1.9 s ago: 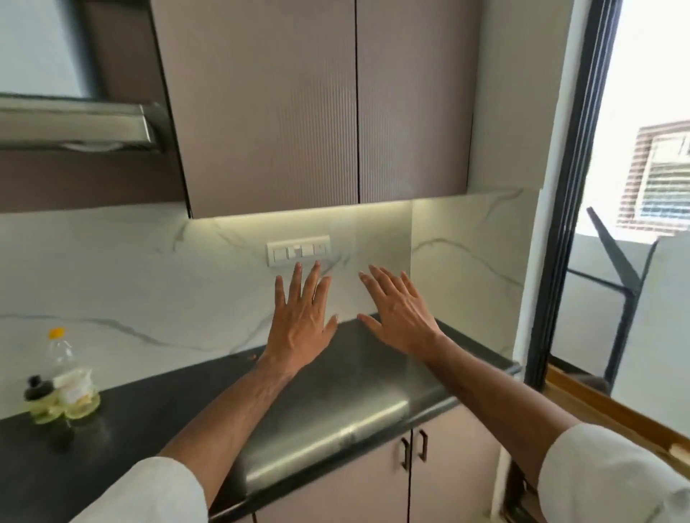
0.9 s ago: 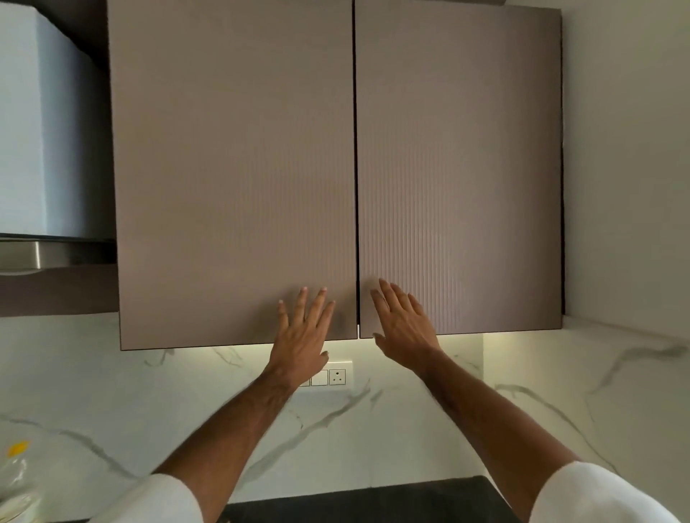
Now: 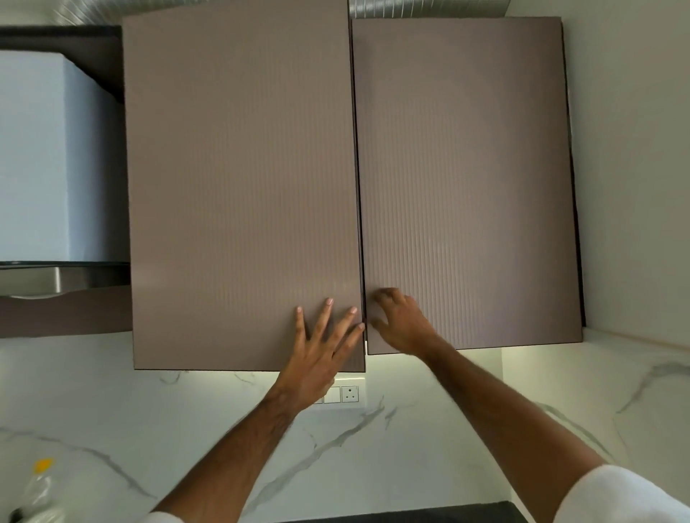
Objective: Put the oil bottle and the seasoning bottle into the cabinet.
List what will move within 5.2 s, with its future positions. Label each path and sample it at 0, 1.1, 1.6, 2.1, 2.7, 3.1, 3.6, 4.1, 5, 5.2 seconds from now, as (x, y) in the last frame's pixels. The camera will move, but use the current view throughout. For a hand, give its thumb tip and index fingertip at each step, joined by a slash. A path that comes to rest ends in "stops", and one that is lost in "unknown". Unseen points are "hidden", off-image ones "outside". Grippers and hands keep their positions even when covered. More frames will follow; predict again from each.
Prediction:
brown ribbed cabinet door: (244, 185) (44, 128) outside outside outside stops
small seasoning bottle with black cap: (15, 517) (15, 517) (15, 517) (15, 517) (15, 517) (15, 517) (15, 517) (15, 517) outside outside
left hand: (322, 371)/(351, 318) outside outside outside outside outside outside outside outside outside
right hand: (368, 311)/(369, 293) outside outside outside outside outside outside outside/(34, 521) outside/(54, 517) outside/(49, 521)

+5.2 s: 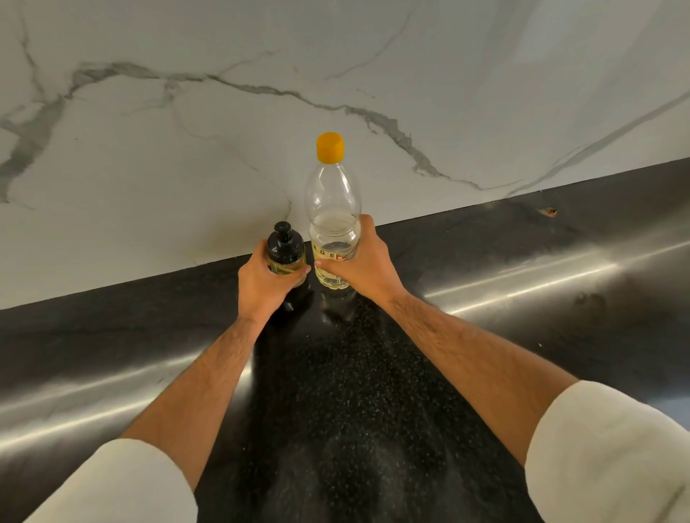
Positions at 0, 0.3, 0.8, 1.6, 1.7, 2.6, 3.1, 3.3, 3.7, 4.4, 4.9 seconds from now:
tall clear oil bottle with yellow cap: (333, 216) (357, 235) (419, 355) hidden hidden hidden hidden hidden hidden hidden hidden
small seasoning bottle with black cap: (286, 253) (300, 274) (316, 427) hidden hidden hidden hidden hidden hidden hidden hidden
left hand: (313, 271)/(285, 243) (327, 295)/(300, 262) (365, 444)/(314, 401) unknown
right hand: (314, 266)/(346, 223) (336, 292)/(368, 240) (393, 453)/(422, 338) unknown

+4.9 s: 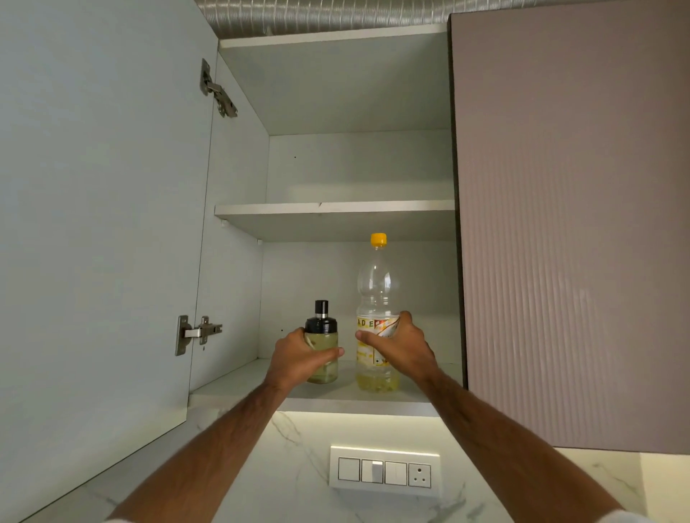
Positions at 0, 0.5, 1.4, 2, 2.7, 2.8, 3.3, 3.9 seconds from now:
brown ribbed cabinet door: (99, 226) (99, 226) (99, 226) (99, 226) (34, 104) (60, 109) (234, 170) (311, 207)
left hand: (343, 351)/(324, 337) (346, 355)/(329, 343) (293, 386)/(284, 359) outside/(127, 446) unknown
right hand: (359, 333)/(387, 320) (357, 351)/(381, 332) (368, 365)/(377, 347) (208, 428)/(232, 377) unknown

